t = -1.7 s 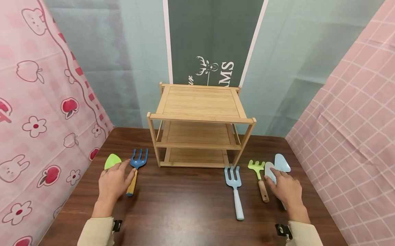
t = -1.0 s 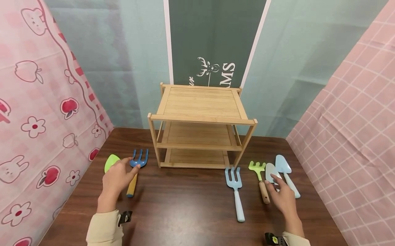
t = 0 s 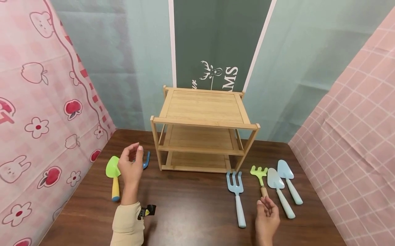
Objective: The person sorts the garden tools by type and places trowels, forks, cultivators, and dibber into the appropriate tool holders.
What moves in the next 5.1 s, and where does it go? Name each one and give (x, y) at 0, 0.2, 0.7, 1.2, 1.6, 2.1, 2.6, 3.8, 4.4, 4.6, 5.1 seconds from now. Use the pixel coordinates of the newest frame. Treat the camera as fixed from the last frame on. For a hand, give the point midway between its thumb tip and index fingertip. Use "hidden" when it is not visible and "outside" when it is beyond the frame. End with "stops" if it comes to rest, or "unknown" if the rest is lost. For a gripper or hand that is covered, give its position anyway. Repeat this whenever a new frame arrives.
light blue garden fork: (238, 197) (238, 197) (238, 197) (238, 197) (238, 198) (238, 197) (241, 197) (246, 192) (251, 185) (253, 184) (260, 179)
left hand: (140, 147) (141, 144) (149, 135) (152, 129) (154, 123) (155, 119) (156, 117) stops
right hand: (269, 201) (264, 203) (253, 203) (247, 209) (245, 211) (245, 215) (250, 214) (259, 208) (267, 204) (269, 202) (276, 198)

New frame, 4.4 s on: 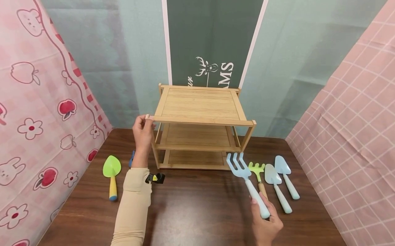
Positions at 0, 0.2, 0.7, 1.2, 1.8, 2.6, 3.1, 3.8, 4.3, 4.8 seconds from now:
light blue garden fork: (248, 182) (250, 181) (255, 176) (253, 167) (252, 151) (246, 133) (244, 126) (242, 116) (241, 108) (237, 105)
right hand: (263, 201) (265, 198) (272, 195) (271, 187) (271, 169) (261, 148) (260, 139) (257, 128) (255, 117) (250, 111)

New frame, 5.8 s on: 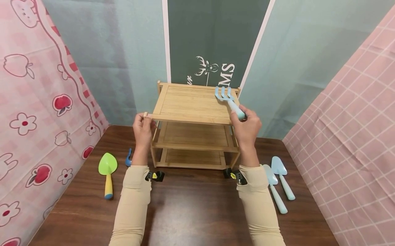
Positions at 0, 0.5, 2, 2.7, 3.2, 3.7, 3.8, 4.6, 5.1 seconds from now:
right hand: (242, 108) (241, 114) (239, 123) (248, 138) (254, 146) (260, 153) (261, 156) (267, 170) (269, 175)

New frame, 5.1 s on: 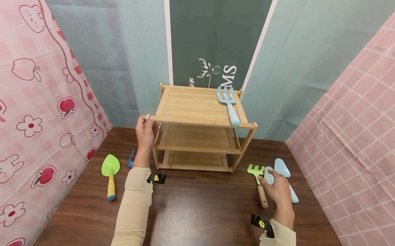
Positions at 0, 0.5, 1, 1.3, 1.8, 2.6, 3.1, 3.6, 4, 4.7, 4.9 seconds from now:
right hand: (271, 176) (276, 180) (276, 183) (276, 183) (281, 186) (270, 195) (267, 197) (267, 201) (272, 196) (274, 192) (274, 192)

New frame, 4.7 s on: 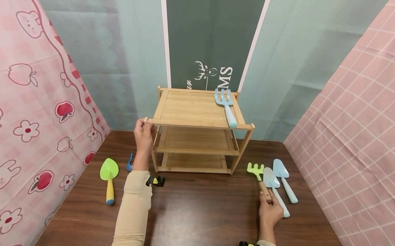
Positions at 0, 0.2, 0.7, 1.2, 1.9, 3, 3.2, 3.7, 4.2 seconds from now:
green hand rake with wooden handle: (260, 181) (260, 181) (261, 179) (264, 175) (270, 165) (272, 142) (267, 136) (253, 128) (235, 118)
right hand: (273, 193) (273, 193) (273, 193) (278, 191) (284, 181) (288, 161) (282, 156) (269, 146) (253, 135)

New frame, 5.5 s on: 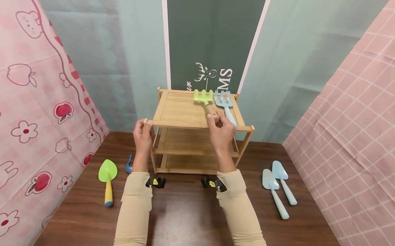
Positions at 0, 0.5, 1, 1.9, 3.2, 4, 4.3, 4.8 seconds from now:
right hand: (217, 111) (215, 110) (204, 116) (209, 124) (231, 158) (256, 172) (259, 178) (266, 187)

